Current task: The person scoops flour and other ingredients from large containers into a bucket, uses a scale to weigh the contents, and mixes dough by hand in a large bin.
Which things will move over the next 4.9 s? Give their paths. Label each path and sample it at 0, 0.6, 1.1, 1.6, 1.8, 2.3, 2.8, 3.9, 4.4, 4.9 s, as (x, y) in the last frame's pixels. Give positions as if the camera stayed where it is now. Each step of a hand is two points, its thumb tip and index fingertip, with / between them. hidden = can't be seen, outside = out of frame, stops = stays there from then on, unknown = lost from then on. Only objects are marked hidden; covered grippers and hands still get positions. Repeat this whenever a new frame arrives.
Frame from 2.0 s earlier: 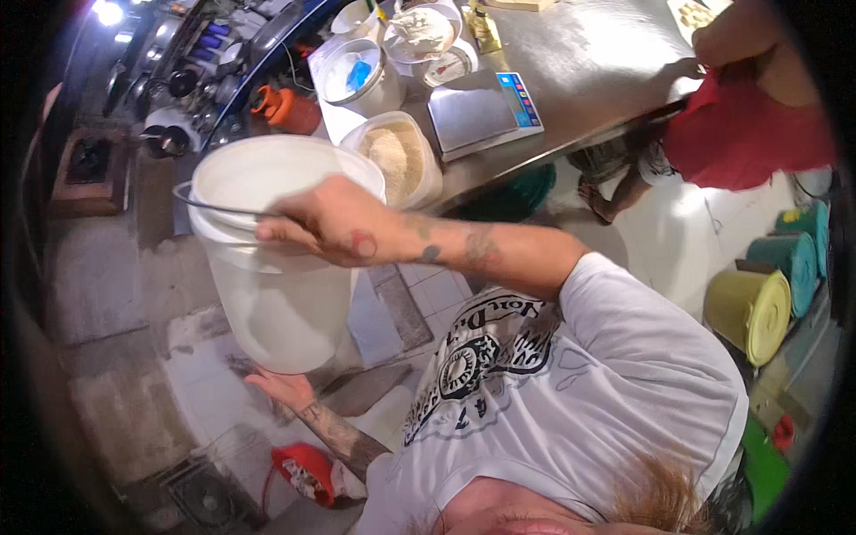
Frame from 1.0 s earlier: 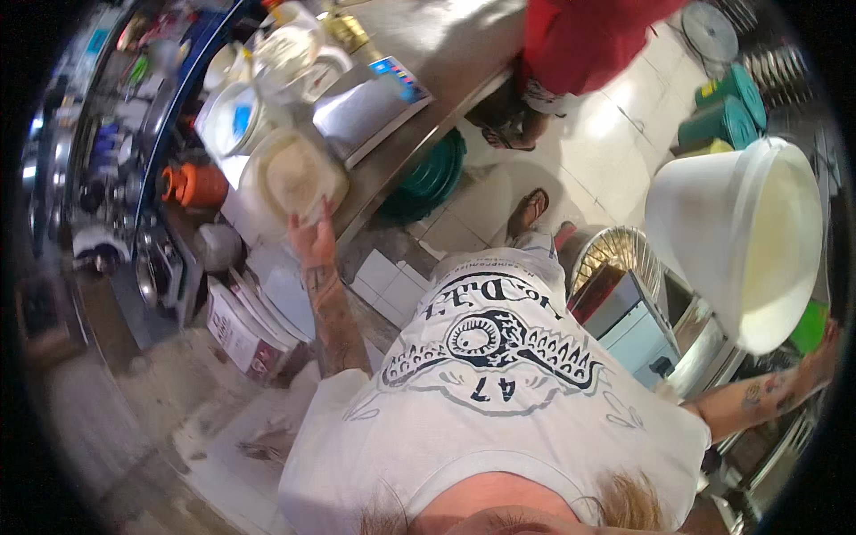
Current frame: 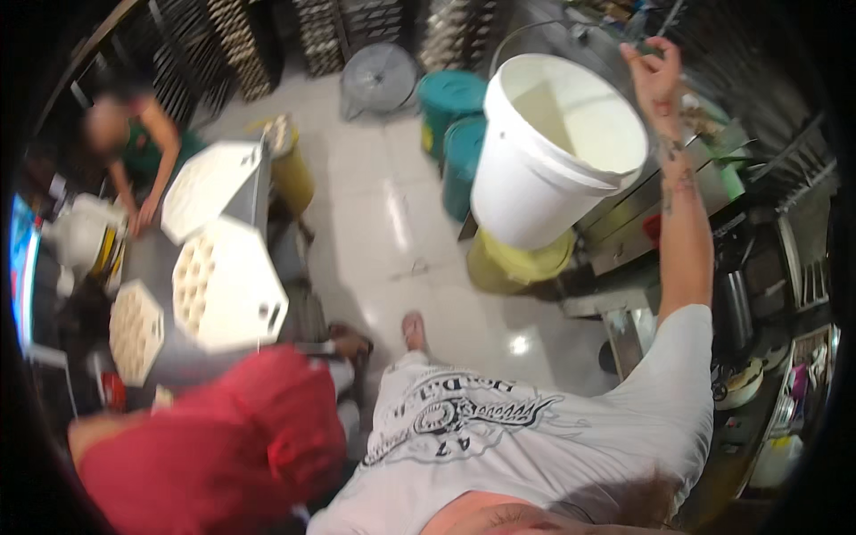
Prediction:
white plastic bucket: (555, 150) (511, 20) (545, 44) (521, 367) stops
teal bin lid: (453, 91) (453, 91) (453, 91) (453, 91) (453, 91) (443, 128) (451, 172) (469, 231) stops
red plastic scoop: hidden hidden hidden hidden hidden hidden (446, 132) (455, 127) (440, 134) (436, 118)
left hand: (332, 369)/(335, 363) (348, 269)/(350, 277) (327, 214)/(324, 219) (351, 131)/(351, 135) (357, 123)/(356, 128) (386, 124)/(385, 130) (399, 147)/(409, 149) (305, 131)/(304, 136) (325, 108)/(324, 112) (335, 92)/(337, 94)
right hand: (621, 45)/(640, 40) outside outside (479, 183)/(477, 184) (438, 183)/(436, 185) (429, 159)/(429, 167) (419, 214)/(424, 222) (445, 133)/(447, 142) (433, 152)/(433, 155) (429, 137)/(431, 141)

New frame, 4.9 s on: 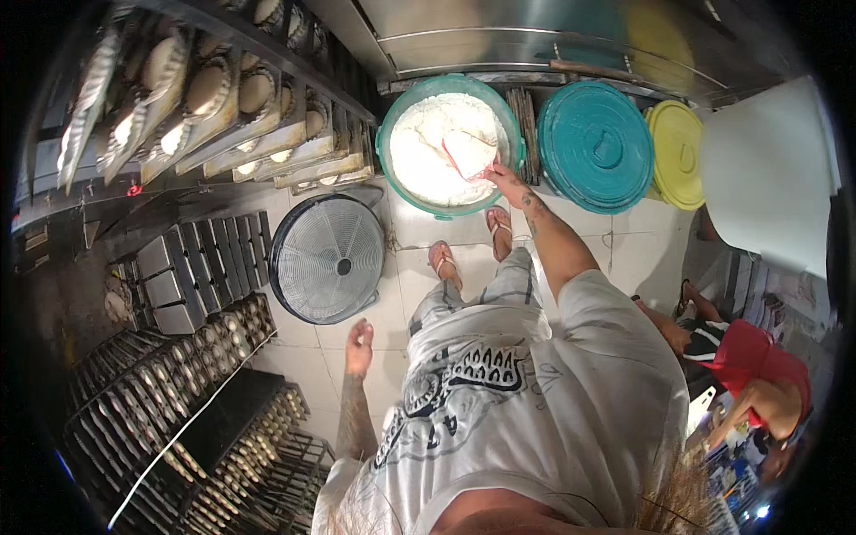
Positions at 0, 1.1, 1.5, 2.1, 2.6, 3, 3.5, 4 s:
white plastic bucket: (768, 174) (741, 57) (778, 112) (810, 171) (751, 154) stops
red plastic scoop: (469, 154) hidden hidden hidden (697, 183) (479, 166) (445, 155) (458, 167)

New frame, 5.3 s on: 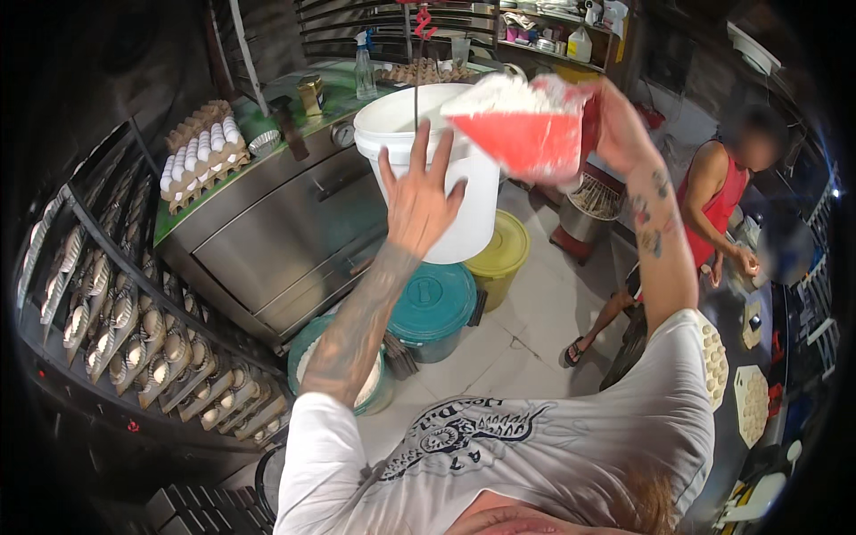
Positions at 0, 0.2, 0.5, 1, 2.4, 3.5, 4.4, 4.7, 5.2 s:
white plastic bucket: (431, 171) (430, 167) (436, 147) (422, 144) (451, 185) (451, 185) (410, 164) (430, 149) (447, 157)
red plastic scoop: (524, 128) (507, 79) (483, 113) (423, 130) (363, 385) (339, 369) (466, 141) (459, 109) (441, 132)
left hand: (455, 185)/(439, 138) (460, 165)/(445, 128) (465, 190)/(462, 162) (438, 182)/(433, 152) outside (349, 524)/(343, 525) (375, 173)/(362, 125) (424, 188)/(415, 153) (444, 198)/(440, 168)
right hand: (573, 82)/(556, 91) (527, 36)/(516, 48) (463, 131)/(456, 112) (417, 114)/(432, 115) (349, 380)/(356, 380) (351, 371)/(349, 371) (523, 93)/(509, 105) (439, 98)/(439, 91) (431, 139)/(428, 132)

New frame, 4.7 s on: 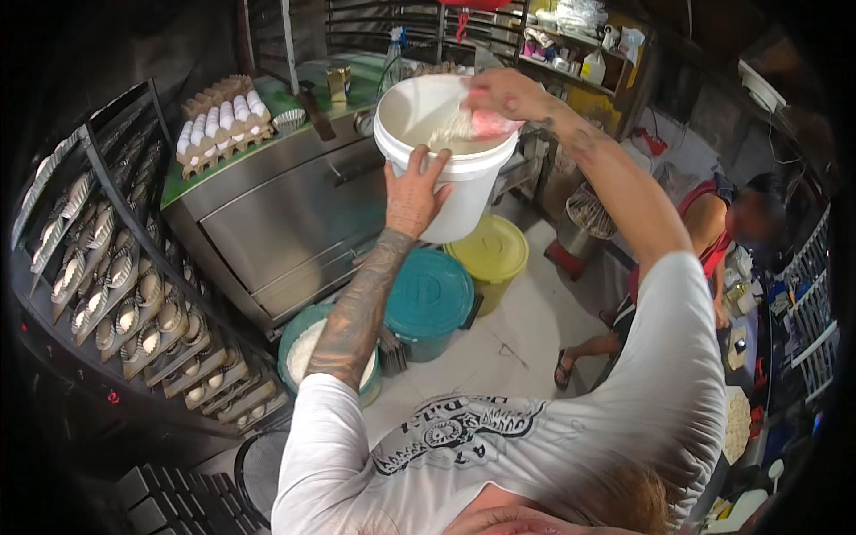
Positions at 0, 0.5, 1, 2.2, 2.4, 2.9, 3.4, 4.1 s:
white plastic bucket: (445, 154) (462, 163) (449, 171) (464, 186) (464, 186) (464, 186) (464, 186) (453, 166)
red plastic scoop: (488, 118) (463, 138) (458, 109) (336, 366) (350, 380) (347, 363) (484, 205) (463, 101)
left hand: (445, 187)/(442, 153) (465, 197)/(465, 169) (453, 190)/(453, 152) outside outside (298, 476)/(292, 476) (376, 266)/(367, 241) (437, 169)/(437, 133)
right hand: (472, 105)/(471, 99) (452, 143)/(450, 137) (453, 90)/(462, 90) (317, 368)/(327, 366) (333, 367)/(335, 368) (348, 358)/(345, 361) (531, 152)/(523, 179) (426, 79)/(436, 65)

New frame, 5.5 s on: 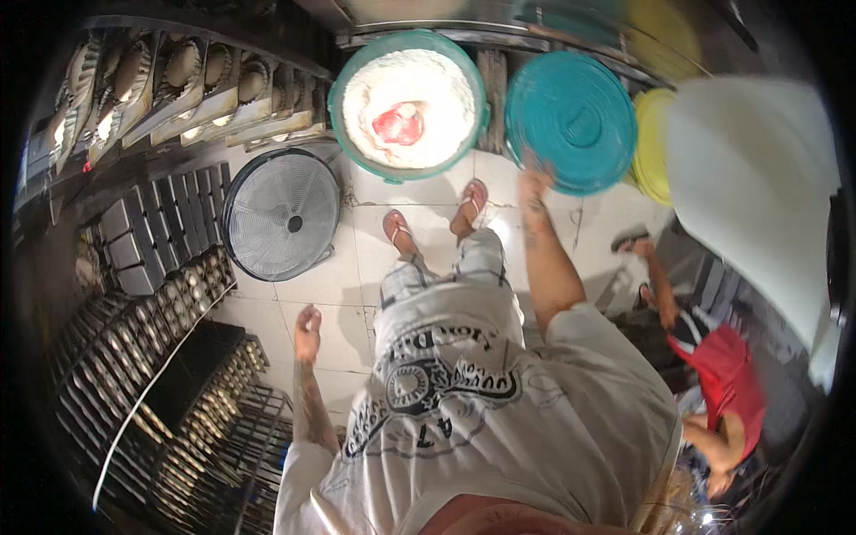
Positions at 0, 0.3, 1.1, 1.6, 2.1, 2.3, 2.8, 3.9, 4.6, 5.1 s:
teal bin lid: (572, 123) (570, 123) (442, 105) stops
yellow bin lid: (654, 146) (654, 146) (654, 146) (654, 146) (654, 146) (683, 152) (609, 142) stops
translucent white scoop: hidden hidden hidden hidden hidden hidden (682, 167) (669, 161) (686, 161) (704, 177)
left hand: (318, 314)/(313, 307) (367, 362)/(360, 355) (329, 330)/(331, 323) (415, 236)/(407, 218) (516, 289)/(497, 280) (544, 271)/(528, 261) (593, 256)/(581, 249) (588, 331)/(572, 331) (630, 311)/(612, 305) (707, 334)/(709, 333)
right hand: (531, 153)/(539, 147) (571, 178)/(565, 185) (458, 171)/(468, 175) (645, 214)/(634, 218) (670, 199)/(661, 198) (694, 194)/(687, 190) (661, 206)/(653, 203) (654, 152)/(652, 141) (674, 165)/(665, 155) (706, 191)/(700, 179)

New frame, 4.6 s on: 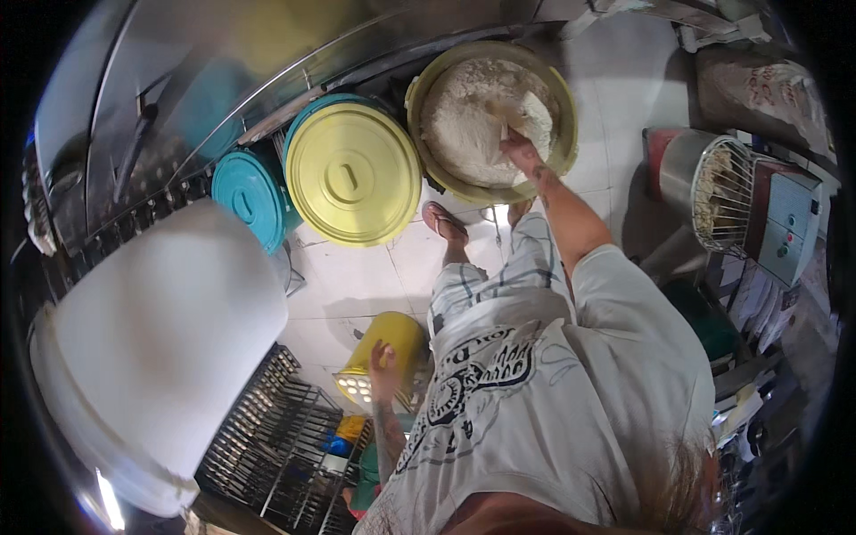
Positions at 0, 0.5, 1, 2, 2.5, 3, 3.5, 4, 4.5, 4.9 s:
white plastic bucket: (158, 350) (158, 350) (134, 286) (127, 308) (122, 312) (162, 336) stops
translucent white scoop: (522, 126) (519, 152) (589, 257) (129, 439) (100, 420) hidden (522, 139) (502, 109) (501, 110) (495, 144)
left hand: (392, 351)/(382, 341) (267, 404)/(248, 401) (188, 451)/(159, 484) (194, 434)/(169, 464) (193, 439)/(165, 462) (239, 438)/(212, 462) (376, 336)/(368, 323) (417, 403)/(415, 398) (407, 382)/(400, 374) (360, 364)/(352, 352)
right hand: (498, 142)/(497, 129) (541, 168)/(538, 149) (681, 293)/(672, 299) (143, 439)/(101, 408) (103, 425)/(83, 389) unknown

